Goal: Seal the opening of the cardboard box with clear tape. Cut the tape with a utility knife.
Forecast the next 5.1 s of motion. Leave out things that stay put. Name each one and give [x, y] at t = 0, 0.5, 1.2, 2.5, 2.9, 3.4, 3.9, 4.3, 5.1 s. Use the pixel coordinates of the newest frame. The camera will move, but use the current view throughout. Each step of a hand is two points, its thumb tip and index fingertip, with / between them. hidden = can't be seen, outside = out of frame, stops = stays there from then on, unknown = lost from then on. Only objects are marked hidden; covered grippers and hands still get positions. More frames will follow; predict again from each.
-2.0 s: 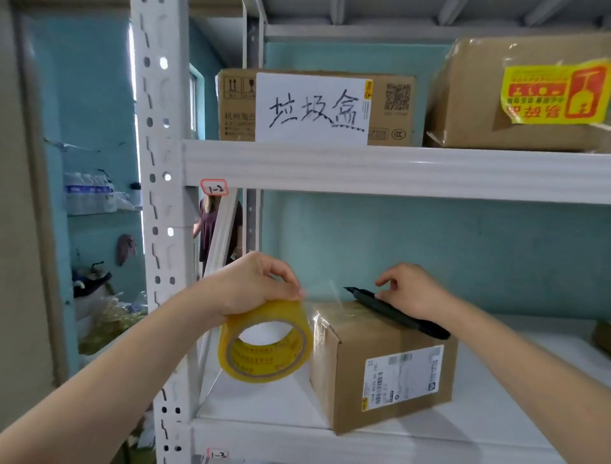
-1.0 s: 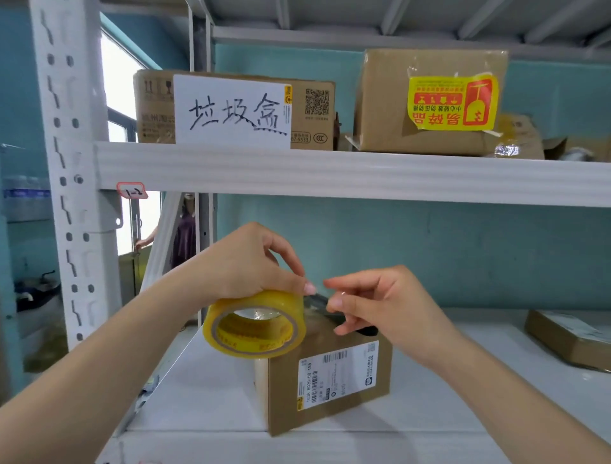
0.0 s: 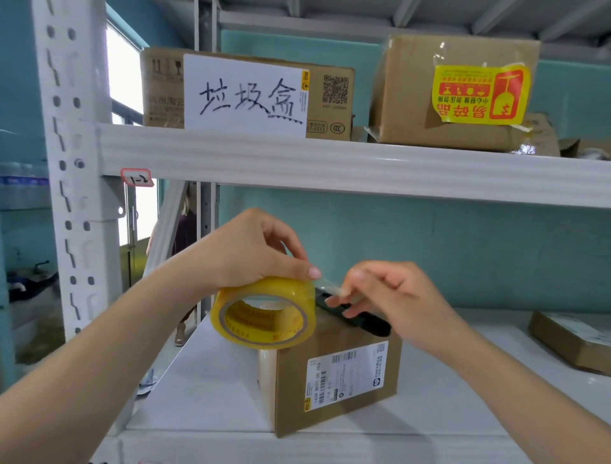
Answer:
yellowish roll of clear tape: [264, 312] [329, 287] [492, 352] [488, 359] stops
black utility knife: [355, 316] [355, 316] [355, 316] [323, 300] [334, 288] [421, 293] [437, 369] stops
larger cardboard box with white shipping label: [329, 368] [329, 368] [329, 368] [326, 357] [326, 340] [324, 337] [323, 337] [323, 332] [309, 326]
left hand: [328, 277]/[308, 267] [329, 245]/[335, 241] [315, 279]/[316, 273] [293, 345]/[295, 294] [278, 329]/[287, 299] [303, 309]/[271, 254] [290, 338]/[287, 285] [296, 310]/[295, 269] [271, 280]/[283, 304]
right hand: [344, 268]/[339, 294] [352, 322]/[344, 278] [492, 386]/[492, 356] [326, 307]/[339, 313] [334, 297]/[346, 293] [410, 283]/[423, 307] [420, 350]/[444, 369] [394, 284]/[402, 297] [330, 297]/[318, 310]

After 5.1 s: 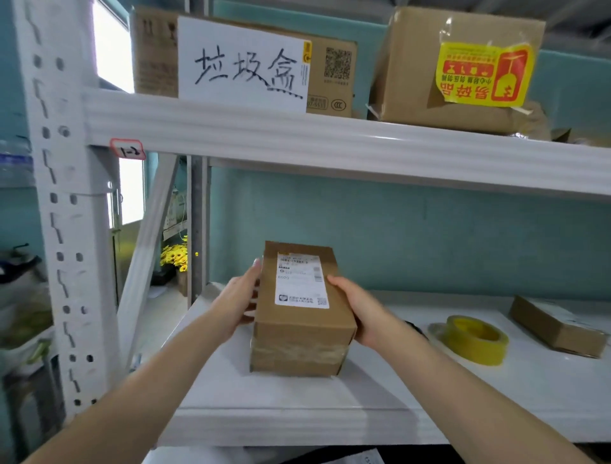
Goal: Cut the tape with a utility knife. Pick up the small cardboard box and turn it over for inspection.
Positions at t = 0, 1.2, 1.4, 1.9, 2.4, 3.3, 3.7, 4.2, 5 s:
larger cardboard box with white shipping label: [302, 308] [408, 301] stops
left hand: [265, 261]/[277, 286] [277, 265]/[274, 236] [318, 254]/[310, 227] [408, 263]/[398, 237] [461, 250]/[463, 234] [478, 255]/[482, 247] [534, 286]/[531, 271] [558, 305]/[542, 300] [572, 320]/[569, 327]
right hand: [324, 279]/[312, 291] [472, 303]/[464, 305] [514, 300]/[505, 301] [609, 307]/[608, 309] [589, 288]/[589, 291] outside outside outside [580, 320]/[569, 323]

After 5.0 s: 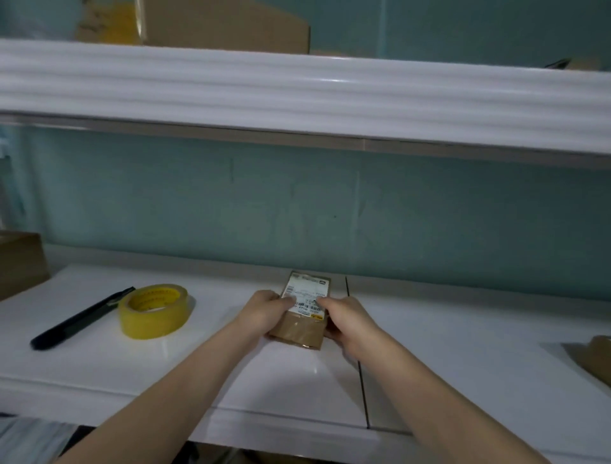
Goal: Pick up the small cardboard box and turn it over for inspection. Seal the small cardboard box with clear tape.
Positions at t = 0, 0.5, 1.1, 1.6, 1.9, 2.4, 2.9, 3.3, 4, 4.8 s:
yellowish roll of clear tape: [154, 311] [154, 311] [154, 311] [154, 311] [154, 311] [154, 311] [154, 311] [154, 311] [164, 310] [306, 285]
small cardboard box with white label: [302, 309] [325, 271] [321, 262] [329, 255] [341, 249] [358, 245] [337, 256] [308, 314] [296, 328] [296, 328]
left hand: [293, 299]/[291, 307] [312, 298]/[301, 274] [316, 222]/[308, 209] [315, 250]/[309, 252] [327, 245]/[334, 252] [338, 257]/[355, 260] [322, 267]/[329, 277] [302, 292]/[293, 315] [182, 329]/[169, 311] [277, 323]/[289, 306]
right hand: [314, 301]/[310, 304] [338, 296]/[352, 267] [342, 274]/[351, 254] [347, 270]/[341, 274] [350, 268]/[362, 265] [341, 278]/[353, 247] [352, 281]/[362, 250] [317, 301]/[327, 321] [313, 292]/[325, 300] [334, 261]/[320, 257]

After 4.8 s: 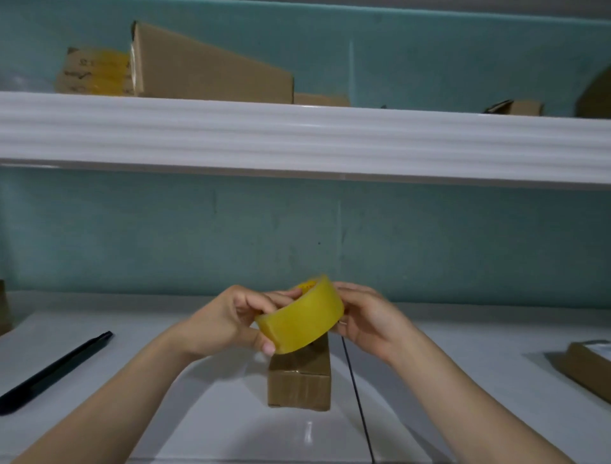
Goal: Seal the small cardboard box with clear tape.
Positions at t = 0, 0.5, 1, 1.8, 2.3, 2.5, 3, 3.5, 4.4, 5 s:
yellowish roll of clear tape: [300, 316] [312, 302] [265, 302] [229, 309] [217, 400] [229, 425] [277, 452] [294, 435] [213, 383] [220, 380]
small cardboard box with white label: [300, 375] [300, 375] [300, 375] [300, 375] [300, 375] [300, 375] [300, 375] [300, 375] [320, 363] [319, 369]
left hand: [275, 359]/[287, 339] [285, 337]/[289, 322] [286, 302]/[243, 310] [281, 301]/[230, 298] [274, 341]/[259, 348] [277, 348]/[282, 355] [302, 389]/[312, 415] [295, 386]/[305, 401] [262, 363]/[266, 364] [258, 379]/[251, 371]
right hand: [325, 289]/[311, 286] [341, 291]/[341, 284] [343, 282]/[354, 267] [353, 283]/[364, 268] [339, 282]/[346, 262] [330, 287]/[334, 269] [317, 294]/[321, 286] [308, 306]/[315, 299] [365, 344]/[375, 329] [361, 338]/[351, 334]

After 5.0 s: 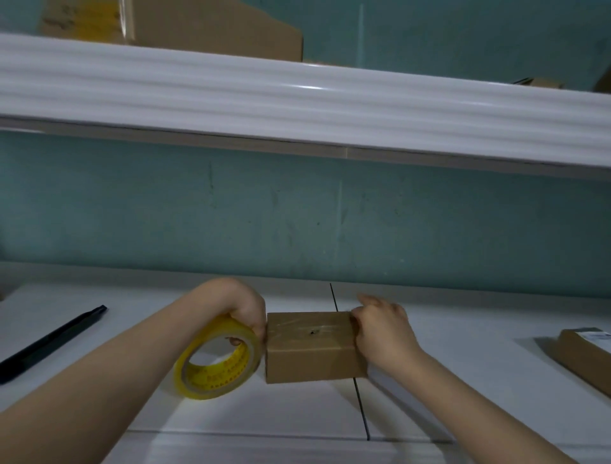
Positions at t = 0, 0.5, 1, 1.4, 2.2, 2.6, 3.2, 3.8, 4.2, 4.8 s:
yellowish roll of clear tape: [218, 357] [219, 356] [216, 357] [204, 352] [256, 348] [267, 324] [206, 321] [213, 347] [219, 346] [236, 348]
small cardboard box with white label: [315, 346] [315, 346] [318, 352] [317, 333] [317, 356] [323, 335] [309, 318] [323, 353] [319, 355] [325, 345]
left hand: [255, 356]/[248, 348] [264, 353]/[255, 346] [258, 315]/[232, 343] [251, 306]/[204, 328] [305, 294]/[265, 328] [265, 291]/[270, 317] [246, 280]/[211, 303] [280, 336]/[230, 325] [285, 343]/[242, 331] [280, 312]/[248, 336]
right hand: [359, 318]/[349, 314] [274, 385]/[287, 311] [281, 382]/[271, 304] [294, 347]/[296, 273] [282, 346]/[281, 265] [311, 344]/[288, 268] [321, 336]/[327, 282] [349, 381]/[352, 303] [306, 407]/[314, 303] [283, 374]/[268, 291]

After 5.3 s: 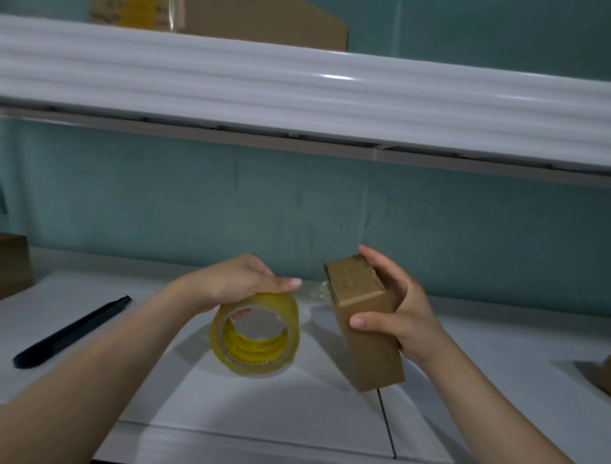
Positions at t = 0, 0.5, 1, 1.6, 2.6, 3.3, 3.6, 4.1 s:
yellowish roll of clear tape: [254, 333] [281, 355] [283, 359] [240, 344] [230, 348] [273, 343] [283, 338] [271, 368]
small cardboard box with white label: [365, 322] [352, 346] [351, 359] [336, 346] [353, 358] [363, 341] [363, 334] [358, 336]
left hand: [306, 285]/[260, 302] [336, 303]/[304, 336] [335, 303]/[299, 339] [291, 314]/[245, 322] [311, 337]/[258, 333] [305, 310]/[281, 331] [293, 296]/[315, 292] [323, 312]/[317, 336]
right hand: [349, 331]/[351, 254] [339, 339]/[348, 246] [328, 364]/[294, 269] [343, 369]/[344, 292] [352, 385]/[348, 293] [308, 337]/[312, 264] [334, 336]/[336, 253] [353, 324]/[352, 260]

